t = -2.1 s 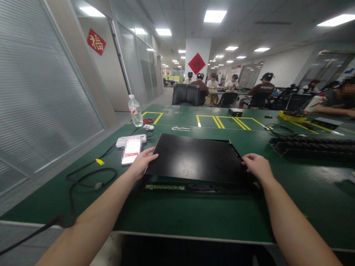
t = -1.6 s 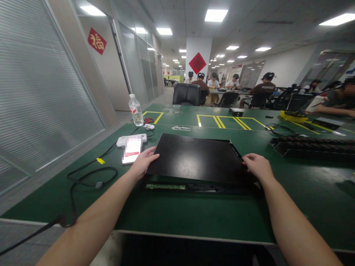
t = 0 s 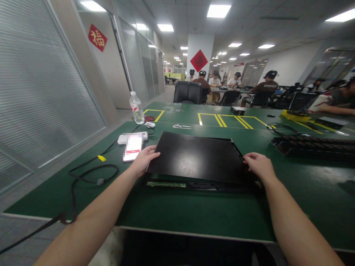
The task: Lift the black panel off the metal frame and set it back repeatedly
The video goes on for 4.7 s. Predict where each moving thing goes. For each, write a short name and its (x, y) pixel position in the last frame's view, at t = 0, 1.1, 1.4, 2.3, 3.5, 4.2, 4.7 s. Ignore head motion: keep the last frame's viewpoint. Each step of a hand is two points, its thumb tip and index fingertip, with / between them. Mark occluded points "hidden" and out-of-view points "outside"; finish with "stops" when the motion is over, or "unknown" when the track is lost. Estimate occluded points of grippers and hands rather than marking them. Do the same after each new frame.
left hand: (162, 154)/(159, 147) (162, 153)/(160, 147) (162, 158)/(159, 151) (160, 159)/(158, 155) (160, 155)/(161, 153) (155, 144)/(160, 159) (157, 147)/(157, 159)

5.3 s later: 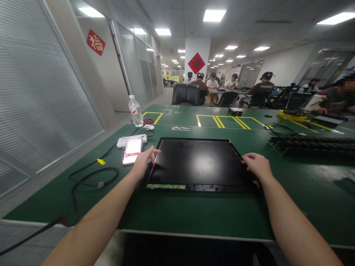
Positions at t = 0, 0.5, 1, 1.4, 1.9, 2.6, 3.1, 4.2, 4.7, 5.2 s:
left hand: (154, 146)/(153, 162) (160, 154)/(160, 153) (159, 156)/(158, 154) (156, 159)/(153, 155) (153, 160)/(156, 158) (155, 157)/(155, 151) (156, 155)/(155, 149) (158, 150)/(156, 148) (160, 149)/(161, 148) (162, 154)/(163, 148)
right hand: (244, 158)/(242, 159) (247, 151)/(244, 151) (271, 145)/(250, 140) (267, 146)/(250, 143) (240, 159)/(238, 159) stops

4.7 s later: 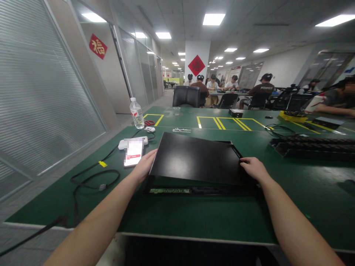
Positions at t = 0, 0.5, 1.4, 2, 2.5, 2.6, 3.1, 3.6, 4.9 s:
flat black panel: (197, 157) (198, 158) (197, 152) (204, 150) (239, 141) (244, 142) (268, 146) hidden (259, 146)
left hand: (161, 151)/(162, 150) (163, 156)/(164, 150) (154, 151)/(156, 143) (156, 151)/(158, 150) (163, 158)/(161, 158) (164, 160)/(162, 160) (165, 163)/(164, 163) stops
right hand: (241, 163)/(239, 161) (241, 163)/(239, 161) (243, 154)/(242, 154) (254, 151)/(246, 151) (269, 152)/(270, 149) unknown

